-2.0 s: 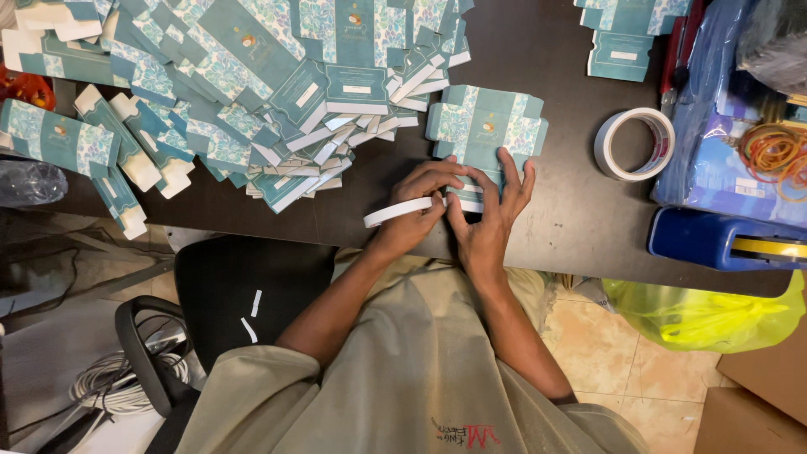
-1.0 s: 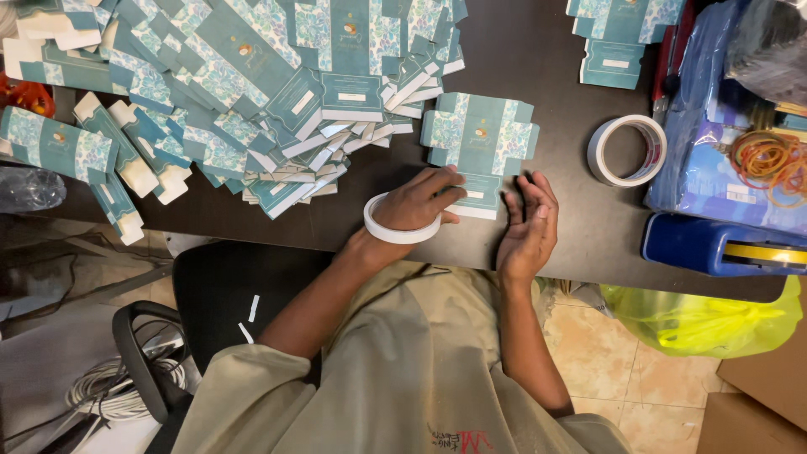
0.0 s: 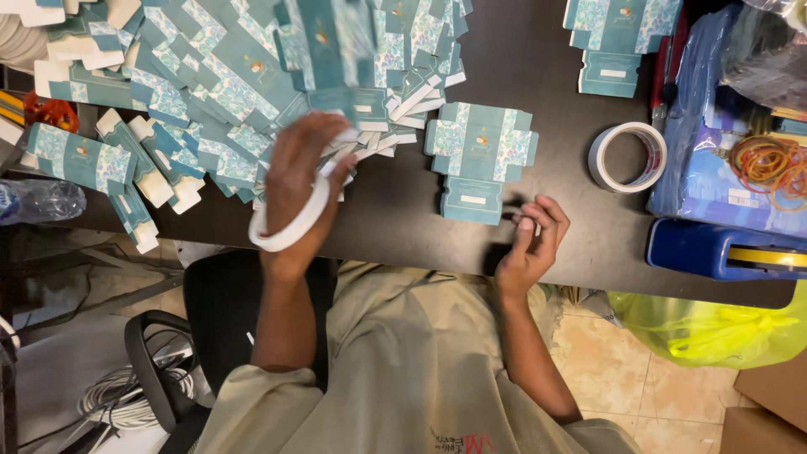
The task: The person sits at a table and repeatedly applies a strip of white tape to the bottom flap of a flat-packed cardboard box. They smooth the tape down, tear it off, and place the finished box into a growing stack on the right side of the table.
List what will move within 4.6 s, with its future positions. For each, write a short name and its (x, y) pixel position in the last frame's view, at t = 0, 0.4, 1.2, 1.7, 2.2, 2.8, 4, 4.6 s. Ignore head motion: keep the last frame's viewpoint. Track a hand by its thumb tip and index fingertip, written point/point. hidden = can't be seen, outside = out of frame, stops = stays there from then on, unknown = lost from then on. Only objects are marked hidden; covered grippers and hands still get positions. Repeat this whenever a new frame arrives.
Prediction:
white tape roll: (290, 212) (430, 245) (444, 272) (425, 237) (436, 230) (440, 231) (439, 232) (390, 212)
flat teal floral box: (328, 50) (380, 78) stops
left hand: (353, 155)/(349, 129) (489, 260)/(494, 211) (495, 257)/(500, 253) (474, 216)/(470, 215) (483, 216)/(475, 213) (485, 212)/(479, 215) (484, 216)/(478, 215) (443, 202)/(458, 199)
right hand: (529, 220)/(527, 207) (458, 248)/(458, 230) (494, 259)/(501, 247) (539, 232)/(543, 224) (508, 218)/(501, 203) (506, 216)/(501, 202) (500, 209)/(502, 203) (500, 209)/(500, 204)

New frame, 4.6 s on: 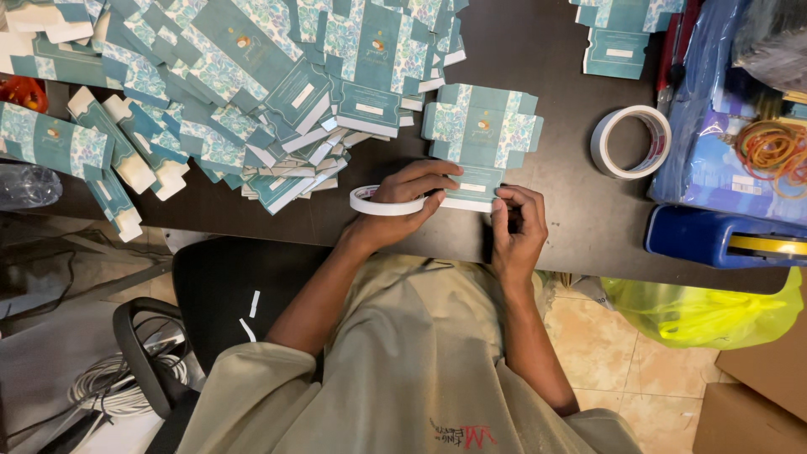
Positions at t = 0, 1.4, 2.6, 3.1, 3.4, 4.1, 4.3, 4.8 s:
white tape roll: (387, 201) (388, 205) (393, 215) (384, 222) (382, 226) (395, 222) (345, 226) (397, 238)
flat teal floral box: (482, 135) (482, 135) (482, 135) (482, 135) (482, 135) (481, 135) (448, 110) (303, 14)
left hand: (442, 190)/(458, 188) (442, 190)/(454, 195) (433, 193)/(458, 192) (435, 193)/(456, 191) (432, 198)/(455, 191) (457, 189)/(456, 184) (411, 168)/(414, 159) (420, 228)/(463, 167)
right hand: (501, 197)/(501, 192) (498, 199)/(499, 193) (451, 192)/(467, 174) (468, 192)/(470, 173) (479, 191)/(476, 173) (533, 200)/(516, 181) (533, 201)/(516, 182) (476, 222)/(464, 202)

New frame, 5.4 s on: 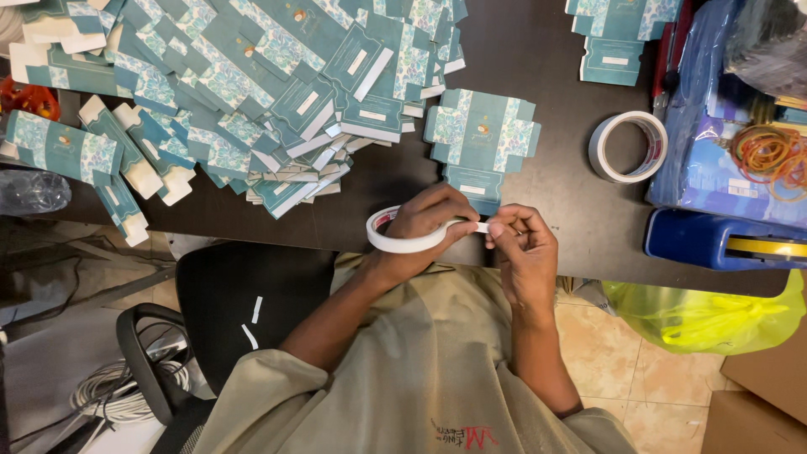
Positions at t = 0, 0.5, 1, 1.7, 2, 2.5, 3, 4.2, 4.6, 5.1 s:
white tape roll: (407, 230) (420, 227) (423, 223) (425, 224) (417, 217) (386, 198) (385, 204) (387, 209) stops
left hand: (477, 224)/(478, 218) (483, 216)/(475, 204) (481, 216)/(471, 208) (479, 216)/(472, 205) (484, 223)/(476, 208) (442, 193)/(453, 196) (440, 193)/(453, 199) (439, 193)/(454, 200) (441, 199)/(450, 204) (437, 200)/(459, 180)
right hand: (491, 226)/(502, 212) (510, 209)/(508, 196) (505, 213)/(503, 199) (504, 208)/(502, 198) (496, 206)/(502, 200) (497, 207)/(504, 199) (497, 208)/(502, 200) (464, 203)/(485, 183) (447, 199)/(467, 174) (443, 196)/(468, 173)

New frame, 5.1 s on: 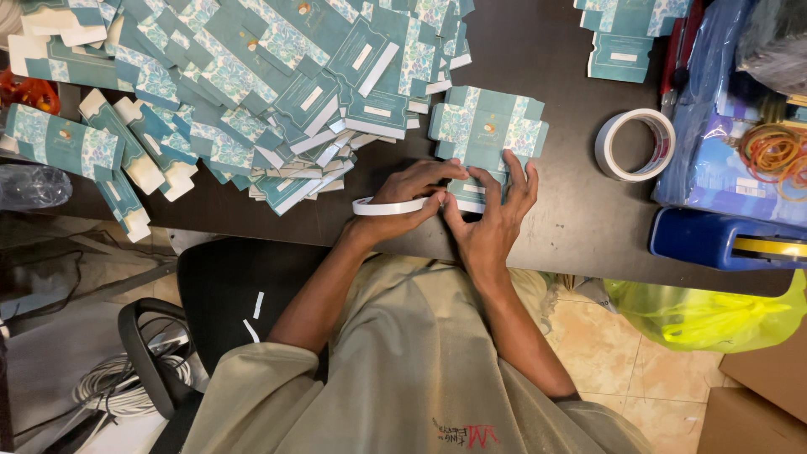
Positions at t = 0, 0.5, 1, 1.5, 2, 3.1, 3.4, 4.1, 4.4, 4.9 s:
white tape roll: (390, 206) (392, 214) (389, 220) (399, 210) (316, 211) (436, 231) (442, 220) (445, 213) stops
flat teal floral box: (487, 139) (487, 139) (487, 139) (486, 140) (359, 24) (371, 17) stops
left hand: (442, 195)/(465, 175) (440, 197)/(465, 171) (431, 204)/(465, 174) (465, 207)/(459, 183) (370, 145)/(377, 119) (481, 224)/(497, 219) (481, 205)/(489, 203) (480, 204)/(481, 205) stops
right hand: (448, 191)/(473, 168) (465, 190)/(471, 171) (465, 190)/(471, 171) (546, 200)/(527, 182) (544, 200)/(524, 186) (495, 230)/(499, 217) (529, 214)/(536, 200) (529, 204)/(526, 196) (525, 204)/(522, 196) (520, 203)/(513, 196)

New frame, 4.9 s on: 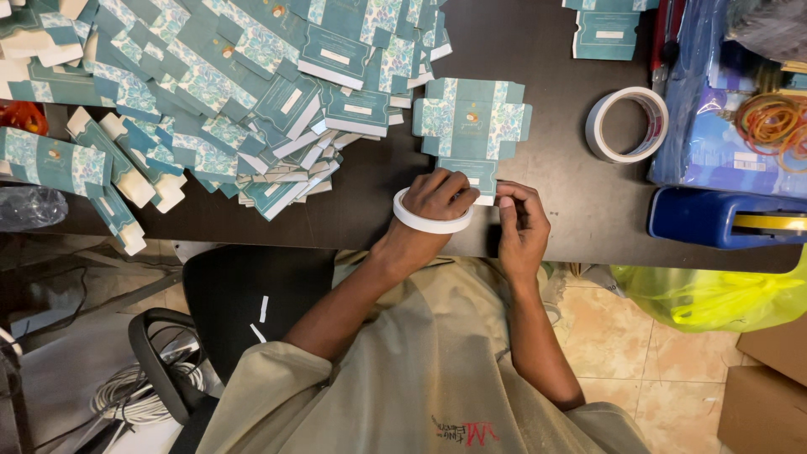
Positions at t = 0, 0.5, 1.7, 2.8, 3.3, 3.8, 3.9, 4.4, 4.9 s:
white tape roll: (432, 211) (434, 212) (383, 195) (391, 202) (397, 200) (374, 173) (368, 173) (294, 169) (416, 212)
flat teal floral box: (472, 129) (472, 129) (472, 129) (472, 129) (472, 129) (473, 120) (473, 121) (312, 31) (298, 24)
left hand: (468, 199)/(470, 201) (468, 201)/(468, 202) (434, 185)/(448, 177) (427, 201)/(452, 182) (452, 206)/(452, 181) (433, 160)/(430, 154) (427, 162)/(424, 159) (354, 140)/(349, 110) (467, 220)/(479, 167)
right hand: (508, 196)/(501, 189) (494, 196)/(500, 190) (490, 195)/(499, 191) (437, 187)/(458, 157) (510, 190)/(496, 171) (542, 195)/(519, 181) (541, 195)/(517, 182) (530, 192)/(513, 182) (475, 222)/(466, 205)

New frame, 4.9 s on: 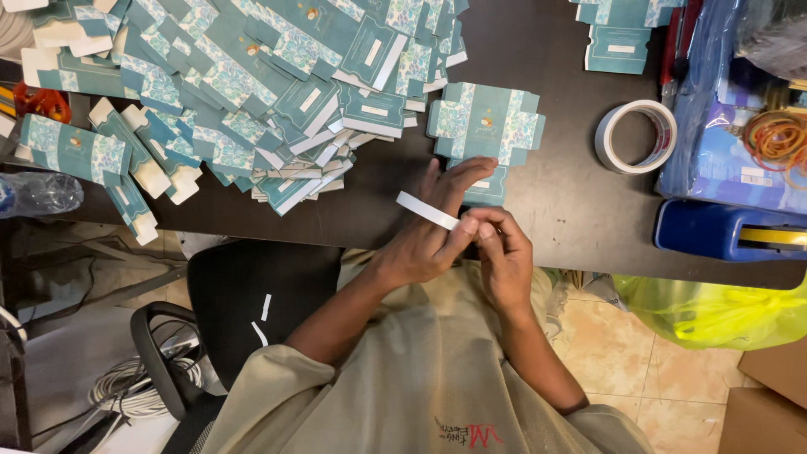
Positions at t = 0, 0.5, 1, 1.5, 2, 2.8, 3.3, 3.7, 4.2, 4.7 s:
left hand: (479, 220)/(492, 169) (479, 212)/(475, 204) (470, 194)/(466, 195) (463, 199)/(464, 201) (461, 206)/(462, 204) (462, 206)/(462, 204) (460, 204)/(461, 203) stops
right hand: (485, 224)/(475, 208) (520, 212)/(536, 205) (513, 200)/(507, 187) (515, 201)/(507, 189) (500, 201)/(507, 190) (514, 200)/(509, 190) (513, 200)/(508, 190) (509, 201)/(508, 190) stops

